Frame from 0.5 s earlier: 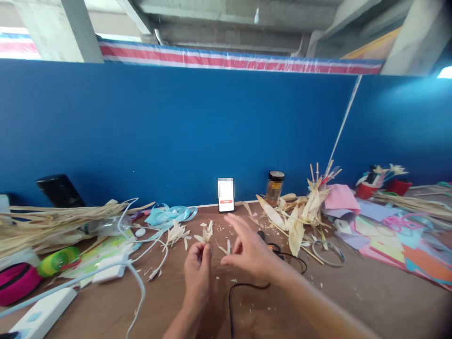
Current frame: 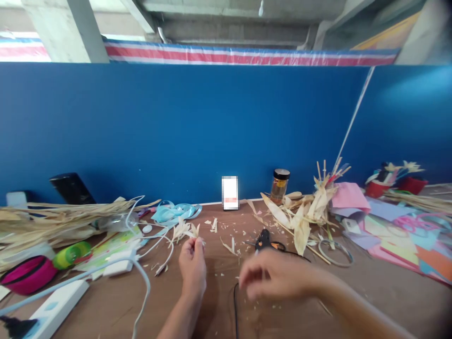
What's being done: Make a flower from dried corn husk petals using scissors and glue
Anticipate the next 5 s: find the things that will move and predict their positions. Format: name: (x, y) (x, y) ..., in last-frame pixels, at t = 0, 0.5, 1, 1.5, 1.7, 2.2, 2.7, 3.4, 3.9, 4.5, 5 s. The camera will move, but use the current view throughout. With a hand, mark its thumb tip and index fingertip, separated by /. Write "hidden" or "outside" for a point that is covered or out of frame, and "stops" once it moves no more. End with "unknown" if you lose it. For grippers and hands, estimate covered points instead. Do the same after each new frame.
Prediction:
corn husk flower: (196, 234) (201, 234) (224, 241) (227, 243) (228, 243) (230, 245) (230, 244) (234, 247) stops
small folded corn husk petal: (230, 249) (227, 246) (235, 248) (237, 251) (238, 251) (239, 254) (238, 251) hidden hidden hidden hidden
left hand: (201, 237)/(201, 239) (207, 240)/(208, 243) (228, 247)/(227, 254) (231, 250)/(230, 255) (231, 251)/(230, 256) (233, 252)/(231, 257) (233, 252)/(232, 257) (237, 254)/(236, 259) stops

